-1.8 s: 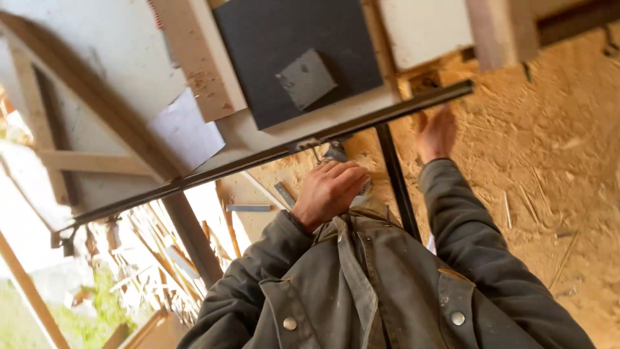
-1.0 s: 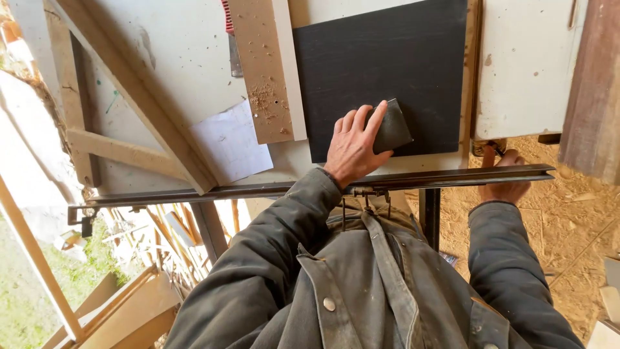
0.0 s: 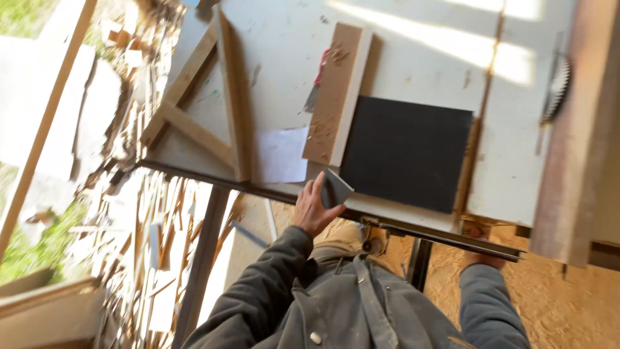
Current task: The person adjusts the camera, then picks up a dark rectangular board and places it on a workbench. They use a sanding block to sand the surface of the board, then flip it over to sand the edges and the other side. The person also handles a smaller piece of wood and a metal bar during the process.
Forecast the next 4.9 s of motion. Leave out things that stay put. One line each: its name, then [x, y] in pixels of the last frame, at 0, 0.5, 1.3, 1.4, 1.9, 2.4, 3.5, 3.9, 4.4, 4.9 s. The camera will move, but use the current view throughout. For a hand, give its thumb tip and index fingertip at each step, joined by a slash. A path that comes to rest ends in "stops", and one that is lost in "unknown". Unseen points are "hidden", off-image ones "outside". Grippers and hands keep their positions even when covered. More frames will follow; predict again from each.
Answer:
small dark wooden block: [335, 189] [379, 199] [367, 188] [360, 184] [358, 177] [322, 141] [462, 191] [474, 192] [485, 194] [484, 190]
large black rectangular board: [407, 152] [407, 152] [407, 152] [407, 152] [404, 150] [362, 114] [358, 101] stops
brown wooden jig with white strip: [337, 95] [337, 95] [337, 95] [337, 95] [334, 98] [299, 75] [300, 45] stops
left hand: [340, 207]/[318, 172] [378, 221]/[373, 179] [368, 207]/[358, 169] [364, 202]/[350, 165] [363, 192]/[348, 159] [334, 151]/[311, 126] [453, 186]/[458, 181] [462, 185]/[466, 172] [483, 192]/[487, 181] [477, 184]/[477, 168]
right hand: [420, 220]/[433, 229] [443, 259]/[450, 270] [428, 213]/[436, 213] [434, 208]/[454, 201] [434, 191]/[458, 181] [395, 157]/[414, 141] [485, 200]/[479, 195] [486, 203]/[482, 196] [482, 210]/[479, 199] [490, 202]/[491, 205]

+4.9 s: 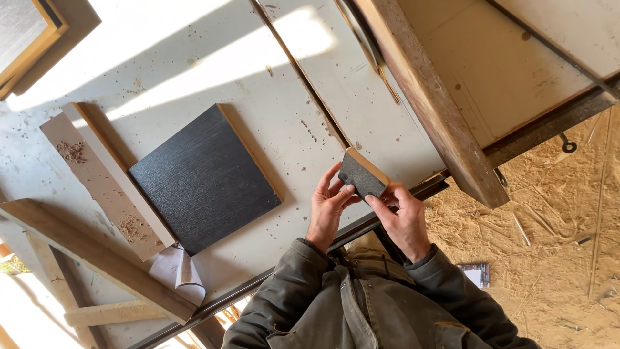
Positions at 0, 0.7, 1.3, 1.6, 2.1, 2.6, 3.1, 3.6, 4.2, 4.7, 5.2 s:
small dark wooden block: [363, 175] [413, 153] [427, 152] [427, 149] [420, 162] [416, 164] [412, 158] [419, 152] [401, 120] [396, 116] [389, 106]
left hand: [351, 187]/[342, 162] [391, 163]/[386, 144] [405, 169]/[399, 144] [408, 169]/[399, 139] [404, 182]/[396, 154] [397, 184]/[392, 158] [394, 173]/[388, 148] [400, 172]/[393, 145] [381, 140]/[372, 112] [378, 136]/[368, 107] [379, 125]/[361, 97]
right hand: [371, 199]/[376, 195] [397, 190]/[399, 172] [385, 215]/[415, 172] [413, 197]/[417, 170] [395, 210]/[410, 174] [393, 216]/[405, 175] [404, 208]/[399, 175] [407, 186]/[411, 162] [388, 157]/[391, 140] [386, 141]/[381, 158] [380, 131]/[372, 149]

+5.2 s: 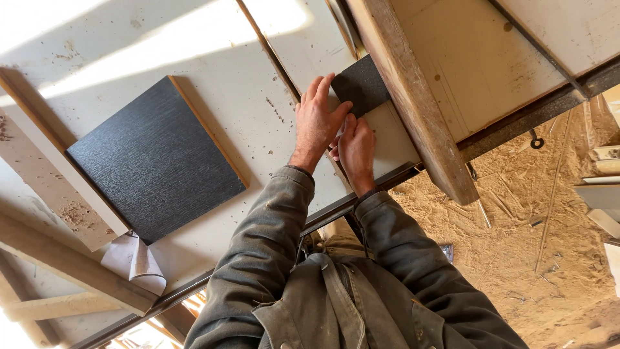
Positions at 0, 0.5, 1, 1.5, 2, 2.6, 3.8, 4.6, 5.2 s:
small dark wooden block: [360, 86] [357, 81] [354, 77] [350, 70] [347, 61] [345, 56] [299, 223] [250, 263] [246, 201]
left hand: [350, 107]/[331, 74] [347, 99]/[327, 70] [345, 96]/[325, 66] [342, 86]/[321, 58] [339, 76]/[317, 48] [337, 71]/[317, 42] [284, 240]/[282, 218] [228, 269]/[236, 261] [190, 246]/[193, 239]
right hand: [349, 113]/[341, 131] [346, 108]/[339, 127] [343, 104]/[337, 123] [339, 95]/[332, 115] [336, 86]/[330, 106] [334, 81]/[329, 101] [303, 243]/[297, 232] [260, 282]/[257, 265] [245, 207]/[252, 200]

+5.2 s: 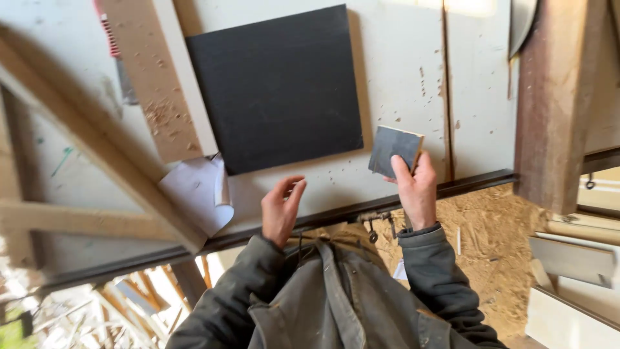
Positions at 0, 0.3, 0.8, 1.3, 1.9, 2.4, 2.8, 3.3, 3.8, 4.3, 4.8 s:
small dark wooden block: [395, 152] [371, 111] [368, 113] [378, 114] [371, 105] [371, 107] [371, 107] [373, 107] [368, 107] [386, 117] [399, 179]
left hand: [303, 183]/[301, 178] [294, 180]/[289, 171] [292, 186]/[284, 174] [300, 186]/[293, 175] [301, 186]/[295, 174] [298, 180]/[289, 168] [297, 179]/[287, 166] [298, 178]/[287, 164] [297, 178]/[287, 164] [303, 180]/[294, 166] [392, 216]/[374, 151]
right hand: [397, 157]/[398, 153] [370, 115]/[379, 111] [379, 113]/[377, 135] [382, 114]/[382, 127] [367, 113]/[373, 112] [366, 113]/[373, 111] [366, 113]/[372, 112] [368, 114]/[375, 111] [362, 114]/[367, 112] [393, 119]/[386, 111] [417, 184]/[393, 178]

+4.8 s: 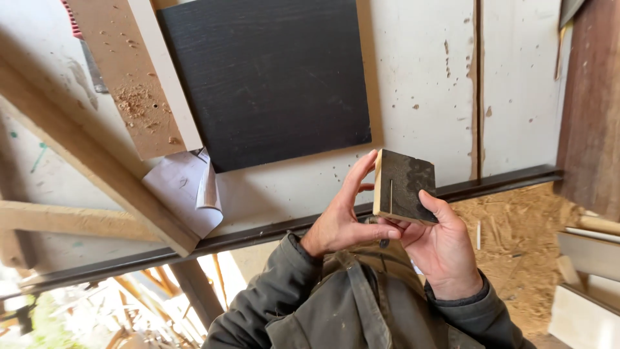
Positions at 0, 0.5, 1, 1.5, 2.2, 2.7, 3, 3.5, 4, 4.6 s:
small dark wooden block: [405, 187] [404, 222] [388, 182] [369, 146] [465, 163] [526, 224] [491, 332] outside [439, 313] [426, 295]
large black rectangular board: [270, 80] [270, 80] [270, 80] [273, 92] [332, 94] [356, 164] [380, 155] [408, 94] [401, 100] [412, 103]
left hand: [394, 235]/[373, 152] [394, 233]/[383, 186] [327, 154]/[309, 134] [335, 6]/outside outside [375, 321]/[368, 320] [394, 316]/[383, 335] [424, 257]/[424, 268] [414, 261]/[434, 242] [394, 315]/[442, 263]
right hand: [428, 194]/[398, 183] [416, 248]/[417, 211] [391, 178]/[386, 165] [380, 138]/[373, 125] [481, 159]/[473, 137] [551, 223]/[521, 174] [509, 329]/[477, 300] outside/[463, 338] [428, 330]/[441, 305] [417, 306]/[436, 288]

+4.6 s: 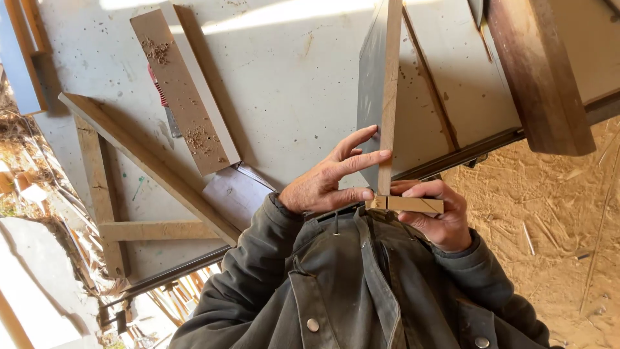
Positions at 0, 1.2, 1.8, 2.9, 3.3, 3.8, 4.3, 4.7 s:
small dark wooden block: [405, 205] [403, 202] [405, 203] [405, 204] [404, 204] [404, 203] [403, 202] [404, 221]
left hand: [371, 201]/[389, 157] [372, 197]/[384, 155] [373, 199]/[386, 156] [374, 198]/[386, 157] [374, 198]/[386, 158] [373, 198]/[386, 157] [372, 198]/[385, 158] [364, 186]/[380, 152]
right hand: [401, 215]/[410, 197] [399, 213]/[406, 195] [402, 215]/[410, 195] [401, 215]/[408, 196] [400, 214]/[408, 197] [401, 214]/[409, 196] [401, 212]/[409, 195] [400, 233]/[402, 212]

